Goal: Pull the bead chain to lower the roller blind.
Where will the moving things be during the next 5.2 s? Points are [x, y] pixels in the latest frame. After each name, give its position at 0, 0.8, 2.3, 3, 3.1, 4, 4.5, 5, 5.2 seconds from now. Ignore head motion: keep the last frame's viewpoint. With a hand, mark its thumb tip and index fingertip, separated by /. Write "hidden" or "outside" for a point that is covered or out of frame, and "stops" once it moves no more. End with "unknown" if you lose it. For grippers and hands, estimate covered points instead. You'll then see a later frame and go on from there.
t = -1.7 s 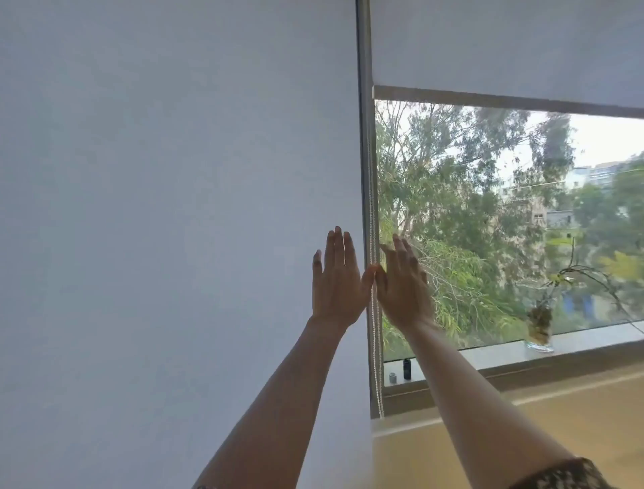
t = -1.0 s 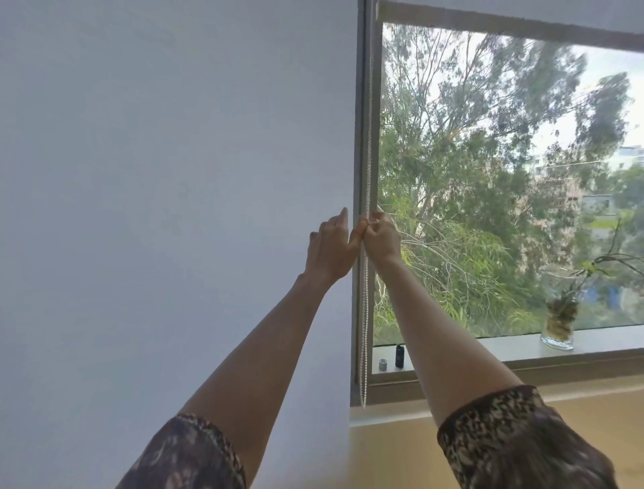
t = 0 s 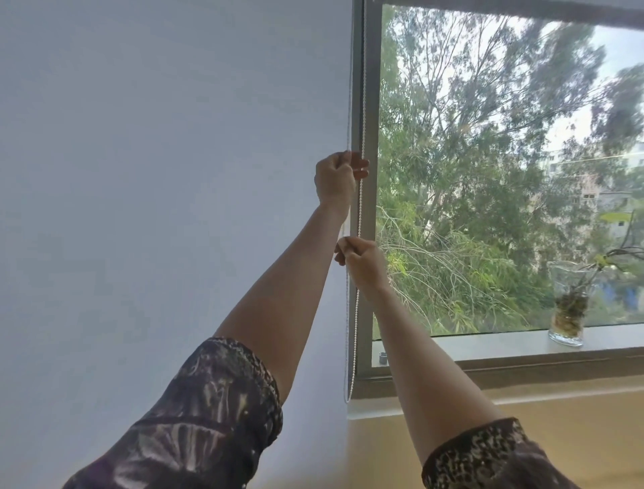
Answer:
white bead chain loop: [357, 202] [338, 218] [334, 234] [349, 219] [342, 213] [357, 195] [363, 214] [349, 222] [351, 221]
white roller blind: [173, 237] [132, 240] [104, 184] [132, 159] [134, 150] [131, 107] [131, 91] [148, 67] [147, 60]
left hand: [346, 162]/[360, 164] [327, 260]/[347, 263] [321, 301]/[342, 299] [339, 195]/[348, 201] [343, 193]/[350, 195] [348, 307]/[361, 307] [336, 242]/[344, 241] [352, 177]/[356, 178] [349, 196]/[357, 196]
right hand: [345, 246]/[334, 258] [342, 159]/[331, 166] [334, 187]/[326, 188] [345, 306]/[333, 312] [338, 325]/[324, 334] [351, 198]/[342, 199] [357, 271]/[347, 276] [345, 341]/[336, 352] [346, 341]/[342, 340]

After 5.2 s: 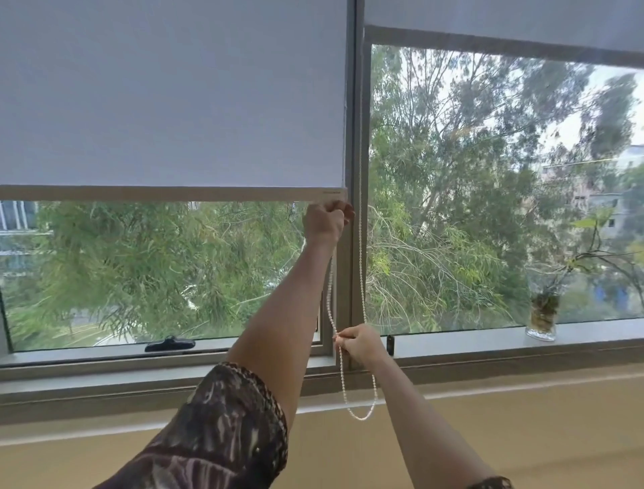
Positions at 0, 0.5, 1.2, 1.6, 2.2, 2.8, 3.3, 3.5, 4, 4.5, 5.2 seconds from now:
white bead chain loop: [344, 232] [355, 233] [346, 223] [345, 219] [349, 220] [341, 219] [345, 188] [343, 158] [343, 130] [344, 112] [352, 121]
white roller blind: [173, 99] [164, 78] [166, 44] [173, 31] [178, 18] outside outside outside outside outside outside
left hand: [342, 211]/[349, 210] [353, 281]/[363, 278] [346, 216]/[352, 216] [350, 232]/[350, 232] [349, 287]/[351, 287] [339, 234]/[343, 238] [337, 248]/[344, 246] [335, 265]/[344, 265] [331, 245]/[341, 237] [333, 178]/[342, 170] [336, 226]/[359, 216]
right hand: [340, 334]/[337, 334] [355, 194]/[347, 199] [345, 292]/[340, 300] [343, 322]/[343, 326] [348, 211]/[346, 209] [338, 289]/[335, 288] [346, 310]/[343, 304] [352, 239]/[352, 233] [340, 208]/[335, 211] [323, 254]/[321, 258] [344, 148]/[332, 156]

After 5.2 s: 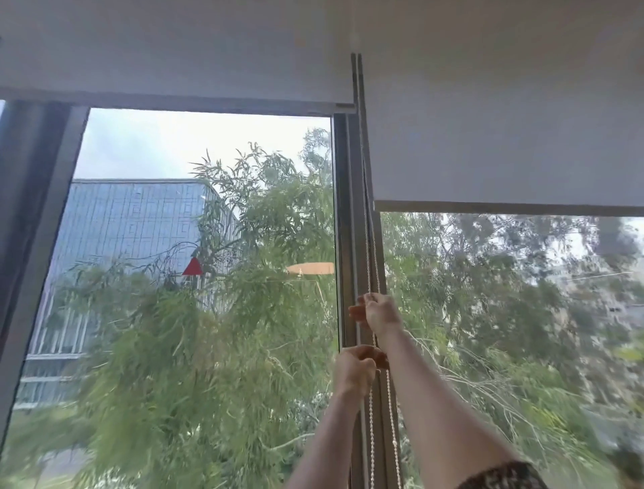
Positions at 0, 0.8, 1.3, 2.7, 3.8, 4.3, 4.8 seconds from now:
white bead chain loop: [371, 277] [374, 330] [370, 331] [376, 352] [380, 371] [385, 377] [387, 382]
white roller blind: [179, 76] [219, 117] hidden hidden hidden hidden hidden
left hand: [365, 376]/[386, 365] [353, 380]/[360, 368] [365, 382]/[376, 382] [385, 394]/[387, 395] outside outside [391, 447]/[394, 450]
right hand: [366, 299]/[356, 306] [371, 412]/[360, 425] outside outside [383, 431]/[383, 440] [390, 467]/[390, 480] [393, 482]/outside

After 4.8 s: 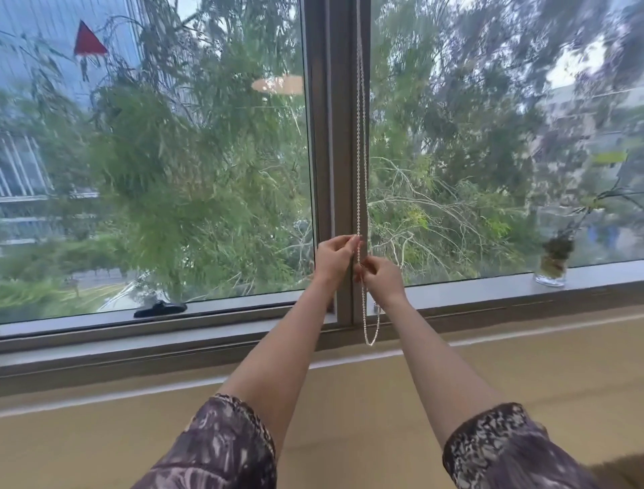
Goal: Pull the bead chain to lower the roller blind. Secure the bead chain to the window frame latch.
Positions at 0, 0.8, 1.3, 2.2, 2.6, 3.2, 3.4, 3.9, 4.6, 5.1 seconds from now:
white bead chain loop: [360, 181] [359, 190] [364, 201] [368, 215] [363, 214] [360, 225] [355, 226] [344, 227] [348, 233] [344, 234]
small gray chain clip: [377, 307] [377, 307] [377, 307] [377, 307] [377, 307] [377, 307] [377, 305] [371, 315] [350, 345] [344, 351]
left hand: [359, 241]/[362, 243] [355, 291]/[356, 291] [365, 323]/[365, 323] [376, 320]/[373, 319] [375, 319]/[373, 318] [369, 321]/[367, 320] [365, 321]/[363, 321] [349, 328]/[347, 328] [344, 348]/[341, 349] [339, 354]/[337, 354]
right hand: [358, 268]/[355, 276] [357, 305]/[348, 307] [366, 338]/[359, 331] [378, 332]/[370, 324] [385, 323]/[382, 318] [376, 307]/[381, 299] [376, 307]/[378, 304] [371, 320]/[368, 313] [352, 350]/[346, 341] [344, 356]/[340, 348]

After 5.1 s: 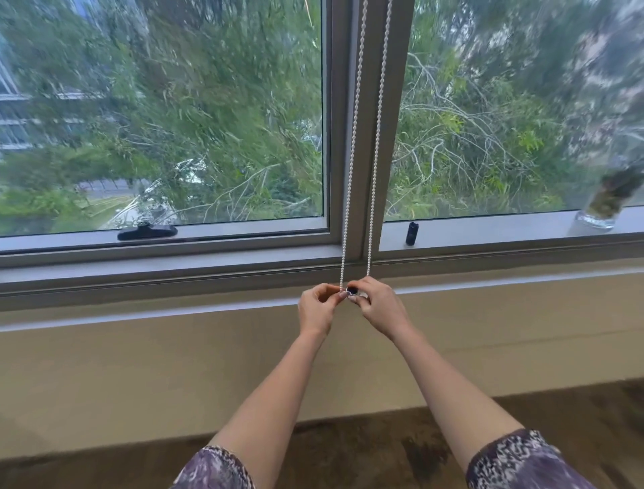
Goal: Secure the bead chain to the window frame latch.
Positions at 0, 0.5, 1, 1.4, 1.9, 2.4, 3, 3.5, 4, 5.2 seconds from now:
white bead chain loop: [363, 151] [368, 147] [381, 154] [384, 152] [369, 151] [365, 153] [361, 155] [346, 158] [341, 176] [362, 186]
small gray chain clip: [352, 291] [352, 298] [360, 299] [365, 294] [362, 287] [363, 273] [359, 273] [344, 287] [332, 306] [339, 324]
black cylindrical chain weight: [412, 233] [412, 233] [412, 233] [412, 233] [412, 233] [412, 233] [414, 234] [380, 288] [344, 322] [341, 345]
left hand: [346, 296]/[344, 295] [349, 298]/[348, 296] [361, 305]/[358, 296] [370, 298]/[365, 294] [368, 288]/[361, 284] [368, 274]/[360, 272] [366, 274]/[358, 273] [349, 288]/[340, 287] [336, 312]/[331, 310] [344, 329]/[337, 321]
right hand: [352, 297]/[347, 288] [352, 304]/[345, 295] [365, 304]/[358, 291] [372, 299]/[371, 284] [391, 273]/[391, 268] [413, 236]/[425, 231] [411, 232]/[416, 232] [375, 295]/[376, 286] [339, 333]/[338, 320] [333, 349]/[342, 320]

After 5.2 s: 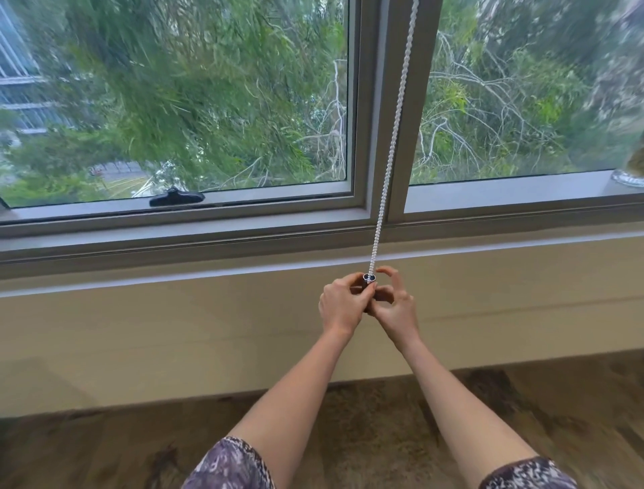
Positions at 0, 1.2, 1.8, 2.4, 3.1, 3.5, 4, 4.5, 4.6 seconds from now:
small gray chain clip: [369, 278] [373, 275] [371, 274] [368, 273] [368, 264] [371, 259] [371, 265] stops
black cylindrical chain weight: [371, 298] [366, 286] [364, 288] [360, 288] [360, 281] stops
left hand: [375, 282]/[367, 276] [380, 293]/[377, 281] [378, 297]/[372, 285] [374, 290]/[367, 280] [376, 279]/[367, 273] stops
right hand: [364, 302]/[373, 274] [380, 277]/[376, 271] [374, 280]/[371, 276] [367, 273]/[368, 270] [362, 265]/[369, 268] [371, 264]/[371, 263] [372, 270]/[367, 266] [366, 267]/[367, 265] [365, 267]/[371, 267]

